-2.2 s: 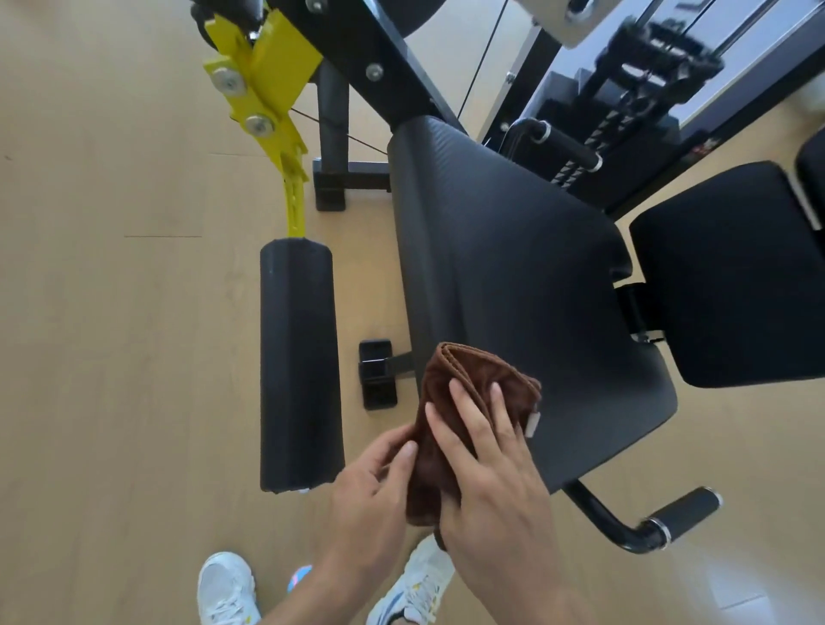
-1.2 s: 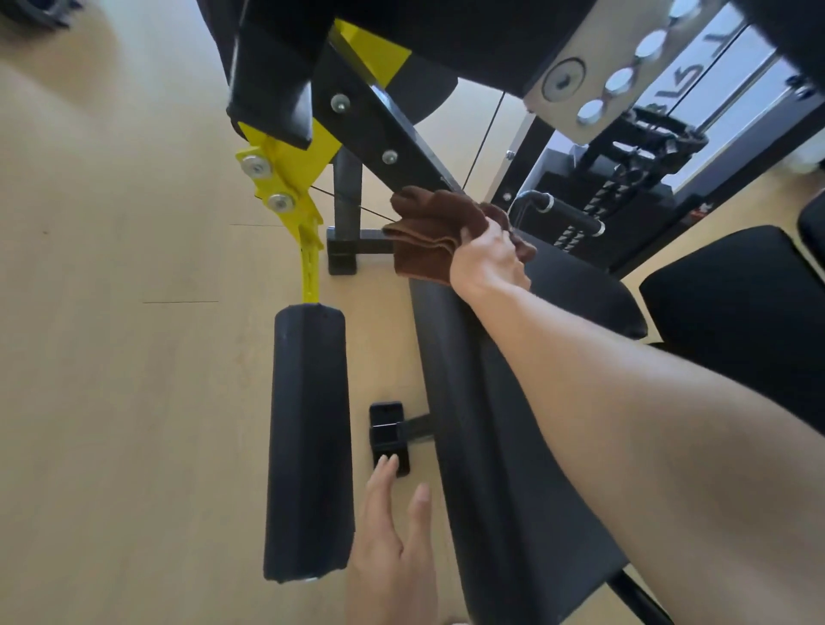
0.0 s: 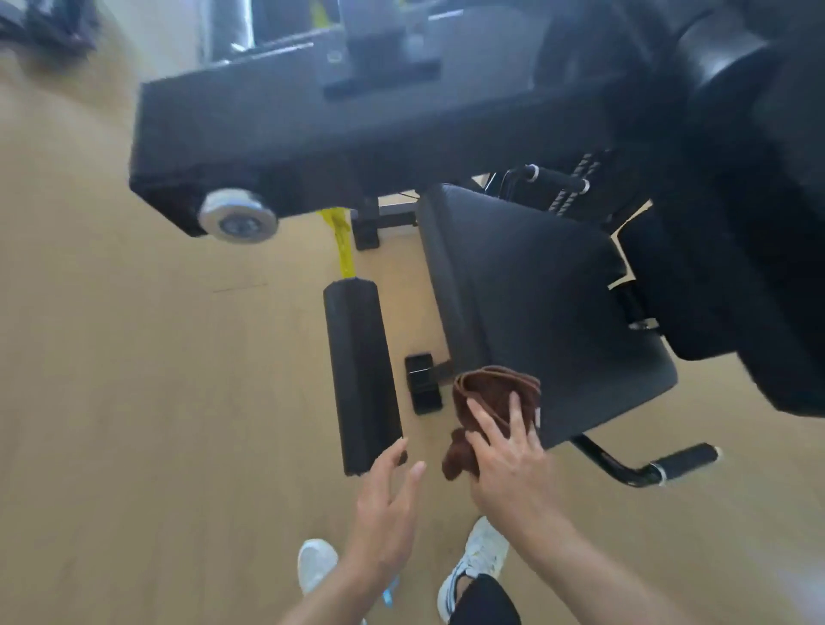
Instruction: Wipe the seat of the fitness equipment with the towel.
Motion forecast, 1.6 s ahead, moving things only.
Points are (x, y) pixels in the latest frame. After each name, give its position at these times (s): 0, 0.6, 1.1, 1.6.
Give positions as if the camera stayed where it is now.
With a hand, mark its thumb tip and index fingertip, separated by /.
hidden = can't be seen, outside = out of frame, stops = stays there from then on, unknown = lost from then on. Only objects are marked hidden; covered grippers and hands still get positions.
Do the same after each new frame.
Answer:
brown towel: (490, 410) (581, 585) outside (786, 397)
left hand: (420, 462)/(411, 436) (537, 577)/(527, 542) outside/(806, 548) outside
right hand: (477, 482)/(474, 458) (566, 578)/(552, 576) outside (787, 387)/(760, 382)

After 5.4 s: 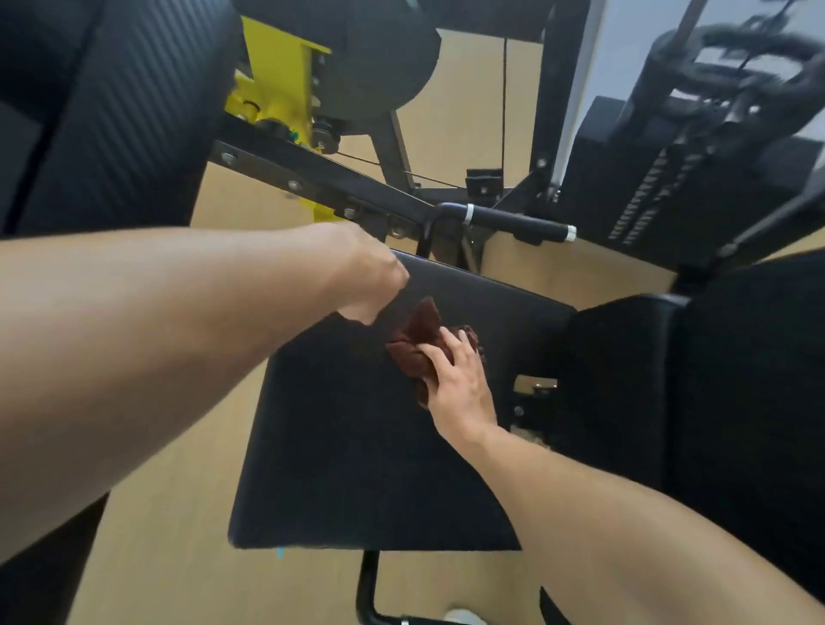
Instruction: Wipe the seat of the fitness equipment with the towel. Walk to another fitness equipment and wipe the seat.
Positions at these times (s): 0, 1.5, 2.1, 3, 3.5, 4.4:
brown towel: (428, 348) (376, 548) (236, 530) (286, 275) (181, 594) outside
left hand: (366, 306)/(384, 282) outside outside/(104, 580) (192, 508)/(200, 471) outside outside
right hand: (430, 377)/(422, 347) (378, 536)/(386, 513) (212, 550)/(226, 516) (286, 298)/(290, 274) (170, 613)/(166, 582) outside

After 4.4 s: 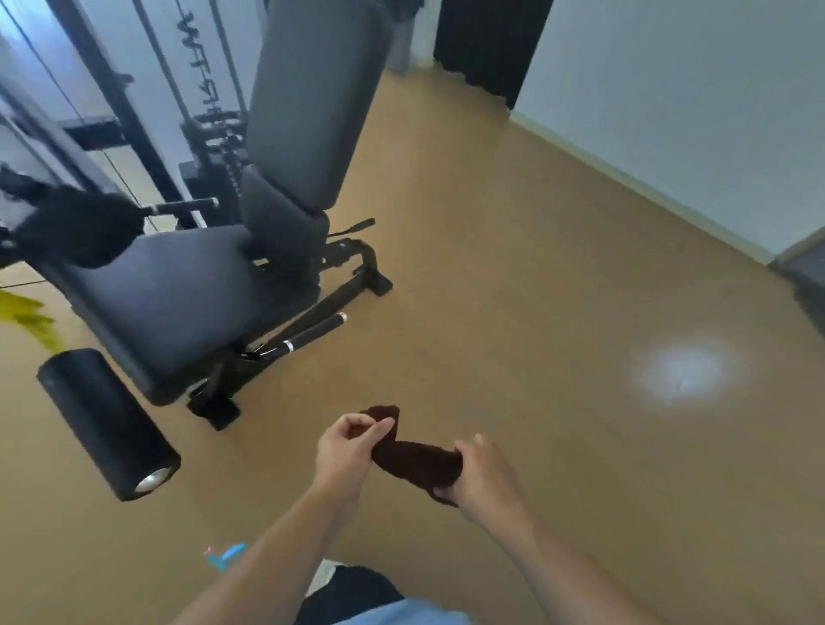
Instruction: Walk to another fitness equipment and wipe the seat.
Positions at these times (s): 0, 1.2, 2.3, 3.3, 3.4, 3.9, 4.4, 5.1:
brown towel: (415, 459) outside outside outside outside outside outside outside
left hand: (393, 425)/(379, 432) outside outside outside outside outside outside outside
right hand: (433, 488)/(447, 468) outside outside outside outside outside outside outside

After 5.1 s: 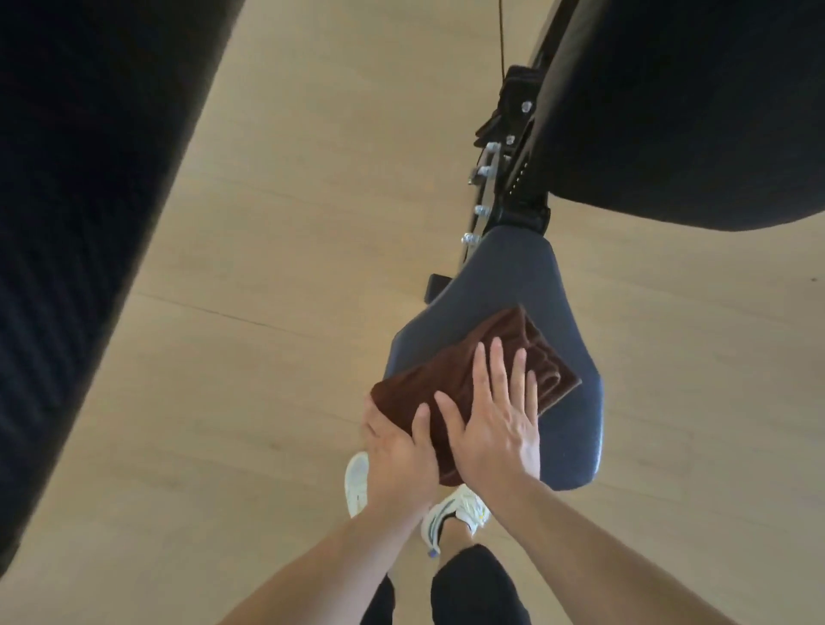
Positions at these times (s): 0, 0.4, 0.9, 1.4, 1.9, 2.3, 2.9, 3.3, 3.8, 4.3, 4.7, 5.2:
brown towel: (464, 384) (446, 363) (462, 295) (433, 339) (516, 440) (555, 427) (517, 341) (503, 270) (556, 381) (458, 440) (394, 393) (451, 305)
left hand: (420, 402)/(372, 386) (416, 394)/(372, 384) (435, 272)/(428, 281) (394, 358)/(404, 344) (471, 475)/(484, 424) (527, 441)/(533, 393) (431, 332)/(396, 292) (396, 344)/(377, 327) (401, 348)/(390, 338) (395, 348)/(373, 326) (316, 423)/(309, 419) (358, 355)/(367, 347)
right hand: (446, 385)/(486, 340) (432, 363)/(444, 317) (453, 261)/(460, 240) (405, 333)/(402, 303) (516, 485)/(521, 440) (572, 444)/(610, 416) (574, 291)/(569, 305) (531, 215)/(538, 233) (591, 361)/(587, 342) (443, 473)/(440, 444) (372, 417)/(369, 384) (441, 255)/(458, 249)

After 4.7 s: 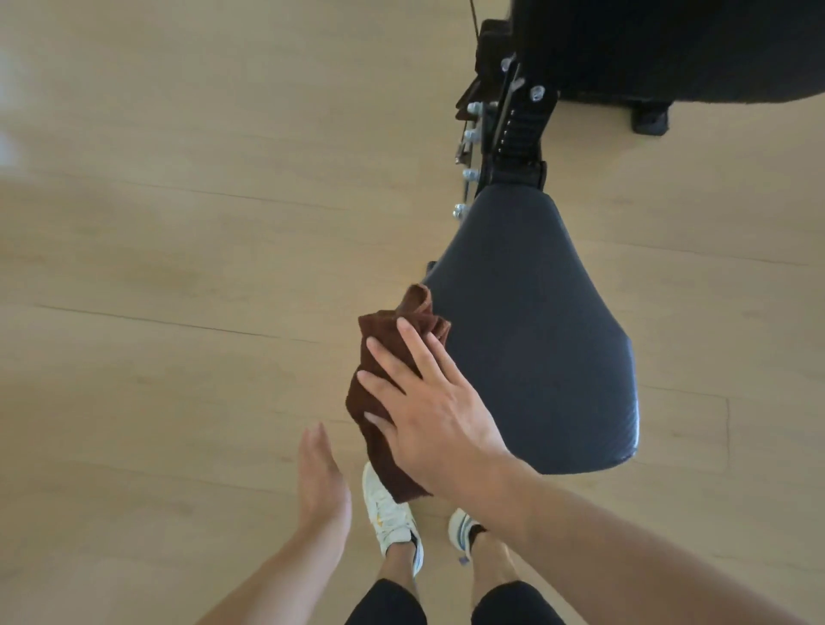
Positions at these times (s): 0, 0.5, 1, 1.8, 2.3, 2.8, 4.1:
brown towel: (397, 380) (450, 280) (403, 398) (563, 372) (565, 264) (523, 191) (466, 430)
left hand: (314, 425)/(310, 424) (351, 343)/(363, 335) (281, 410)/(307, 403) (411, 327)/(384, 325) (411, 325)/(387, 329) (412, 327)/(390, 327) (354, 382)/(343, 368)
right hand: (374, 409)/(368, 374) (433, 224)/(452, 217) (352, 395)/(339, 398) (611, 330)/(624, 325) (553, 254)/(570, 254) (529, 178)/(539, 183) (475, 506)/(452, 481)

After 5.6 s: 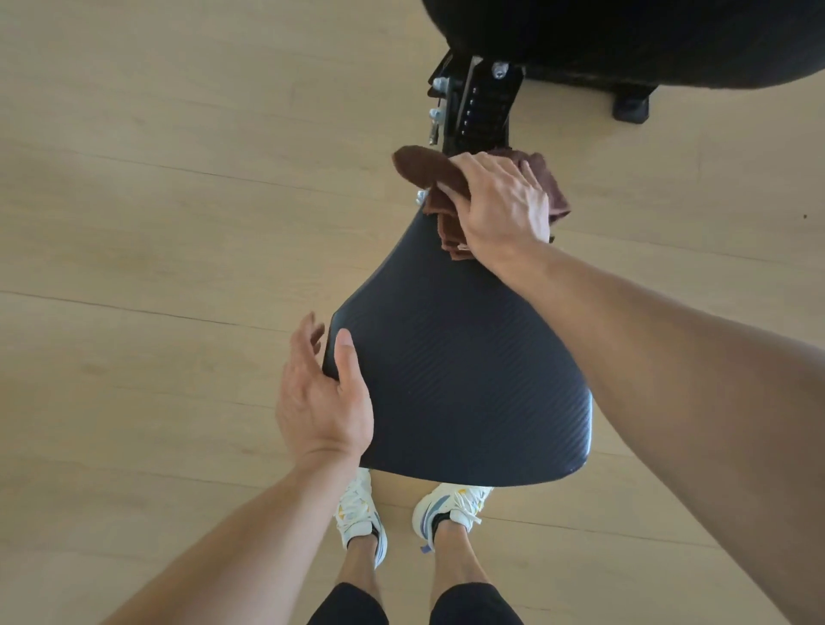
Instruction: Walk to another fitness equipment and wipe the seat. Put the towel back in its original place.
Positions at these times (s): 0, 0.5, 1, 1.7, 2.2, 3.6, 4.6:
brown towel: (477, 196) (353, 280) (350, 378) (458, 371) (516, 609) hidden hidden
left hand: (336, 335)/(312, 311) (259, 391)/(267, 383) (243, 422)/(278, 408) (452, 400)/(441, 357) (466, 591)/(506, 580) unknown
right hand: (446, 177)/(450, 165) (287, 343)/(305, 343) (293, 484)/(325, 471) (492, 472)/(483, 402) outside/(510, 519) unknown

